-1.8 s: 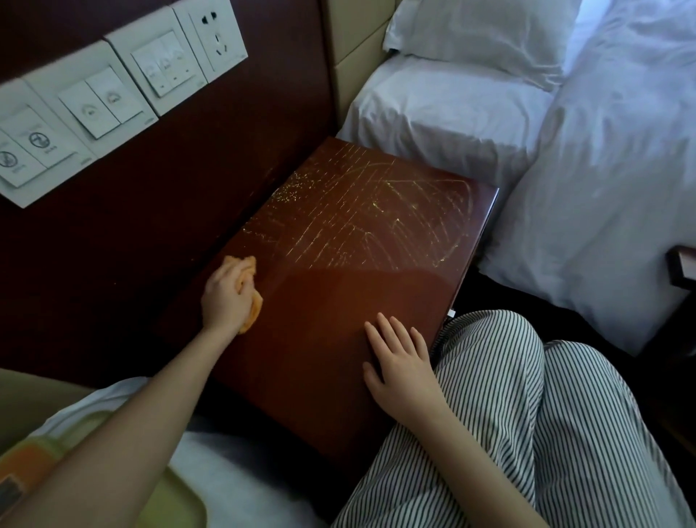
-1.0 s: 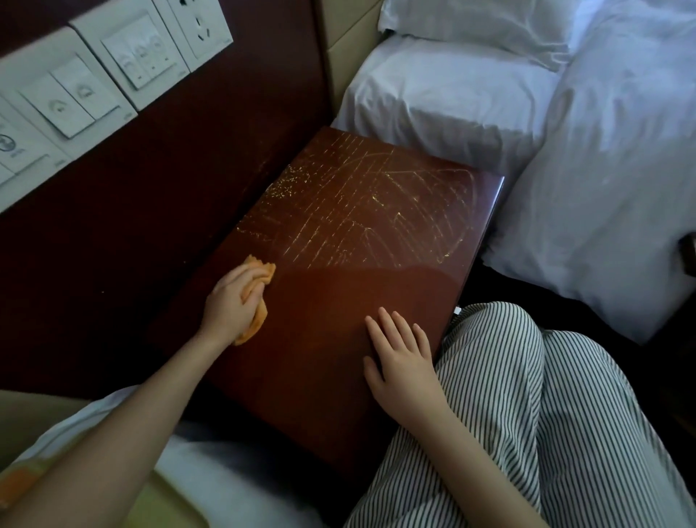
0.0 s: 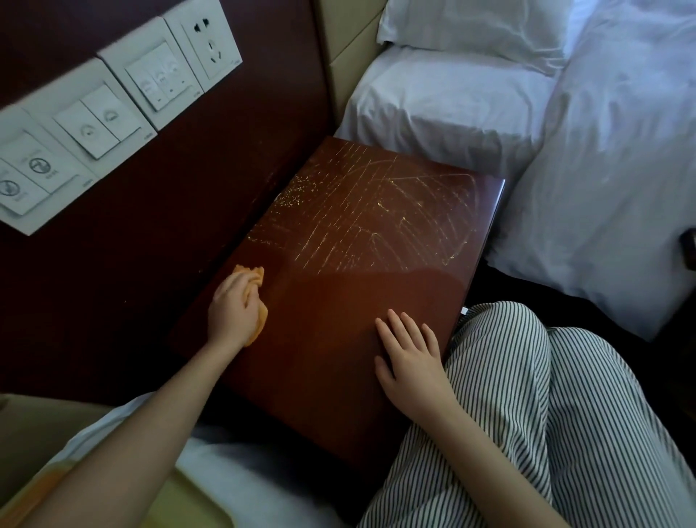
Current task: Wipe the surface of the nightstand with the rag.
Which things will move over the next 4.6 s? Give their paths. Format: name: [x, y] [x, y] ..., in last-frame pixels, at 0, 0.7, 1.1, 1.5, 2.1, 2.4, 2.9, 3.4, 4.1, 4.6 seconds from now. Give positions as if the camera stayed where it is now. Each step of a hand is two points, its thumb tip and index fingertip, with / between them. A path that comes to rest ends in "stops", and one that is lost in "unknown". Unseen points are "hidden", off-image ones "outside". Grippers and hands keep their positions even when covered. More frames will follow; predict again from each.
orange rag: [251, 303] [263, 300] [323, 316] [293, 290] [290, 309] [351, 301] [313, 308] [372, 334] [392, 320] [404, 301]
left hand: [252, 286]/[259, 276] [263, 283]/[266, 273] [333, 307]/[346, 299] [285, 273]/[286, 260] [291, 291]/[295, 278] [350, 280]/[355, 267] [311, 290]/[313, 278] [381, 323]/[391, 310] [400, 308]/[409, 294] [410, 276]/[405, 260]
right hand: [379, 353]/[376, 310] [402, 358]/[400, 314] [415, 365]/[413, 316] [414, 361]/[417, 318] [419, 360]/[424, 317] [424, 359]/[428, 316] [433, 360]/[439, 316] [434, 364]/[440, 321] [440, 358]/[448, 317] [455, 358]/[462, 317]

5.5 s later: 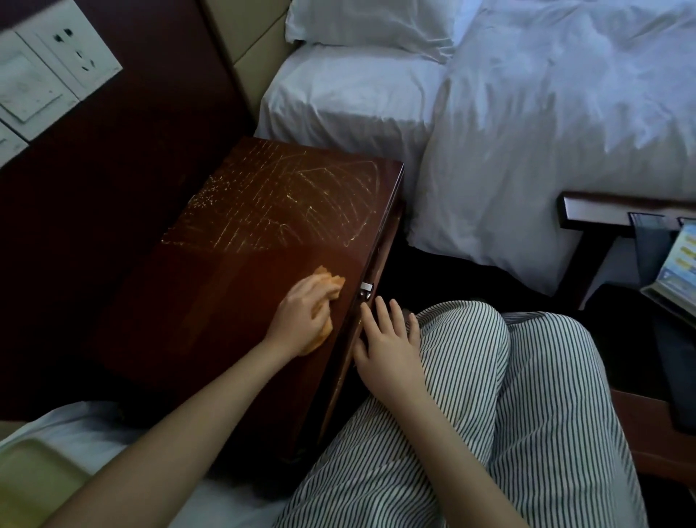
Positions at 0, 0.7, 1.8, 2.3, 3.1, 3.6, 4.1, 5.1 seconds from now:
orange rag: [321, 308] [321, 304] [347, 265] [300, 305] [254, 303] [284, 309] [284, 269] [297, 304]
left hand: [324, 299]/[339, 283] [326, 294]/[338, 279] [350, 249]/[355, 233] [304, 291]/[315, 276] [254, 290]/[259, 273] [287, 297]/[300, 279] [279, 255]/[285, 239] [300, 292]/[313, 279]
right hand: [357, 330]/[365, 290] [361, 326]/[372, 286] [362, 325]/[377, 288] [355, 330]/[369, 293] [335, 328]/[343, 291] [315, 325]/[323, 287] [301, 314]/[314, 280] [334, 322]/[340, 278]

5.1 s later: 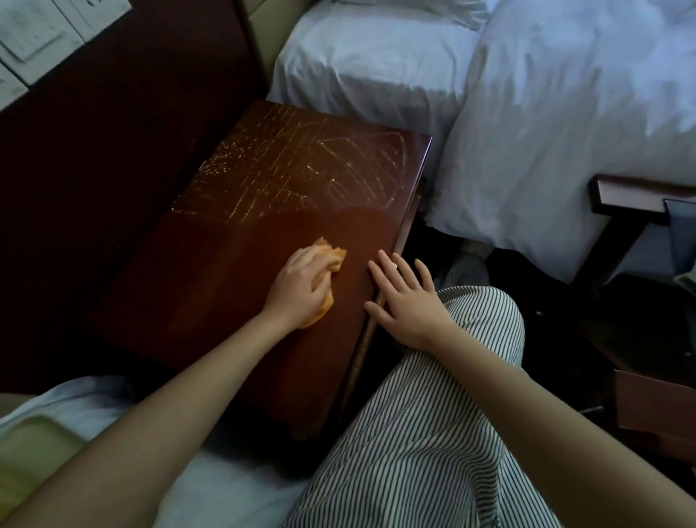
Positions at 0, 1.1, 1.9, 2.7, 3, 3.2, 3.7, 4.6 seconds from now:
orange rag: [322, 282] [313, 248] [310, 252] [341, 241] [384, 248] [349, 264] [392, 239] [373, 272]
left hand: [326, 270]/[339, 256] [309, 230]/[309, 213] [309, 233]/[309, 218] [342, 225]/[348, 211] [386, 235]/[397, 222] [353, 253]/[367, 241] [396, 226]/[407, 212] [381, 262]/[398, 249]
right hand: [367, 302]/[368, 256] [380, 313]/[394, 258] [383, 300]/[389, 255] [394, 295]/[404, 253] [402, 294]/[410, 253] [406, 292]/[413, 254] [406, 292]/[414, 254] [411, 293]/[419, 255]

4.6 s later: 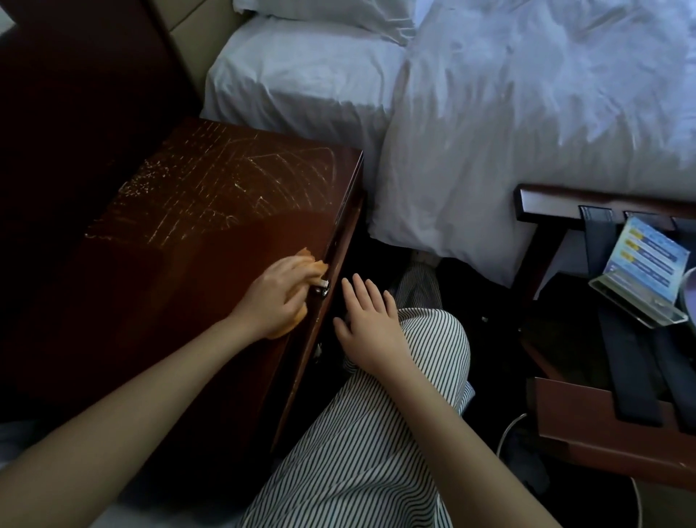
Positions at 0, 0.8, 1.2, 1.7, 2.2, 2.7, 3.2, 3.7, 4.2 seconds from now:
orange rag: [297, 293] [257, 320] [144, 288] [149, 304] [171, 271] [151, 265] [140, 286] [192, 281] [175, 251]
left hand: [305, 282]/[323, 268] [261, 312]/[278, 296] [137, 272]/[141, 256] [150, 291]/[166, 275] [167, 256]/[177, 240] [142, 251]/[146, 234] [138, 271]/[148, 255] [196, 269]/[211, 257] [165, 237]/[171, 222]
right hand: [335, 313]/[345, 272] [306, 314]/[316, 270] [281, 298]/[293, 259] [245, 281]/[260, 244] [248, 279]/[259, 251] [247, 279]/[257, 250] [249, 278]/[257, 249] stops

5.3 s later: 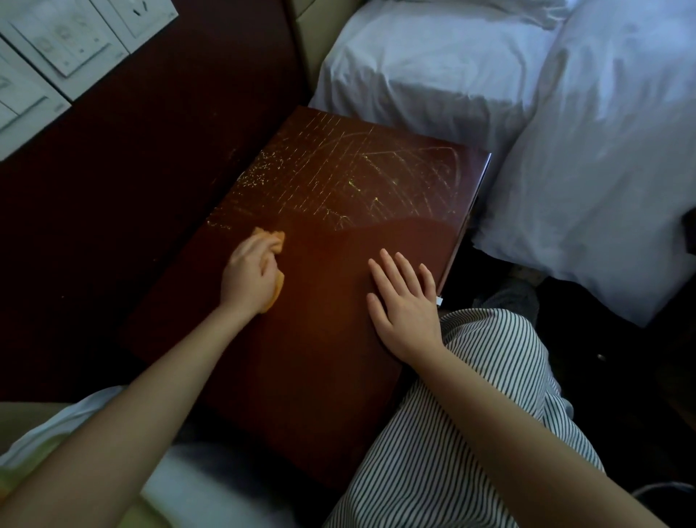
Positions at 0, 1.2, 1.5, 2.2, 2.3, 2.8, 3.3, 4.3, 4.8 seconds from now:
orange rag: [268, 269] [319, 293] [321, 250] [334, 248] [362, 257] [326, 259] [366, 297] [361, 247] [371, 284]
left hand: [270, 255]/[278, 239] [323, 283]/[339, 269] [319, 234]/[324, 219] [333, 232]/[337, 216] [364, 243]/[373, 228] [324, 244]/[329, 227] [373, 286]/[388, 273] [360, 231]/[365, 217] [377, 270]/[389, 255]
right hand: [370, 290]/[371, 256] [383, 294]/[381, 258] [398, 293]/[399, 256] [413, 290]/[413, 253] [410, 290]/[413, 253] [415, 288]/[422, 253] [423, 288]/[433, 254] [441, 282]/[455, 248] [447, 286]/[462, 253]

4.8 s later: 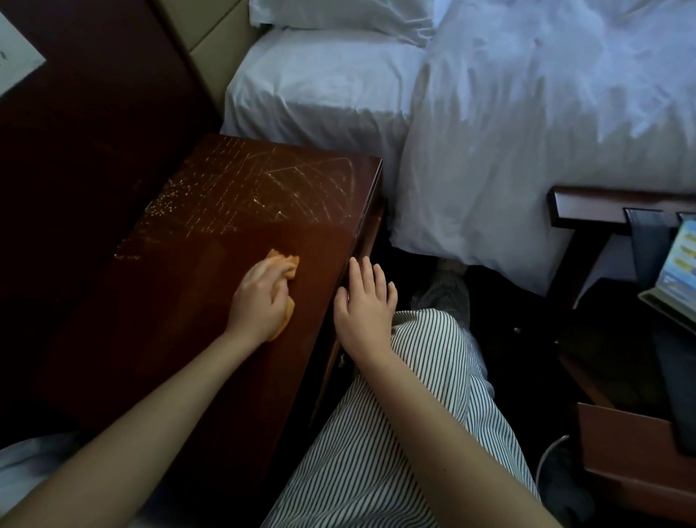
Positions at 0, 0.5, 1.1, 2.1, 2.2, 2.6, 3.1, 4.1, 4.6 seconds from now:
orange rag: [278, 293] [325, 278] [340, 265] [307, 254] [326, 240] [311, 279] [345, 249] [287, 303] [119, 323]
left hand: [281, 279]/[293, 263] [327, 265]/[342, 250] [341, 251]/[351, 233] [306, 239]/[314, 224] [324, 224]/[330, 208] [321, 268]/[335, 251] [348, 237]/[359, 220] [293, 294]/[308, 277] [117, 307]/[125, 289]
right hand: [343, 284]/[355, 252] [350, 292]/[364, 260] [362, 291]/[379, 259] [358, 296]/[376, 261] [357, 295]/[375, 261] [353, 293]/[372, 261] [347, 289]/[372, 253] [325, 275]/[340, 249] [255, 294]/[262, 265]

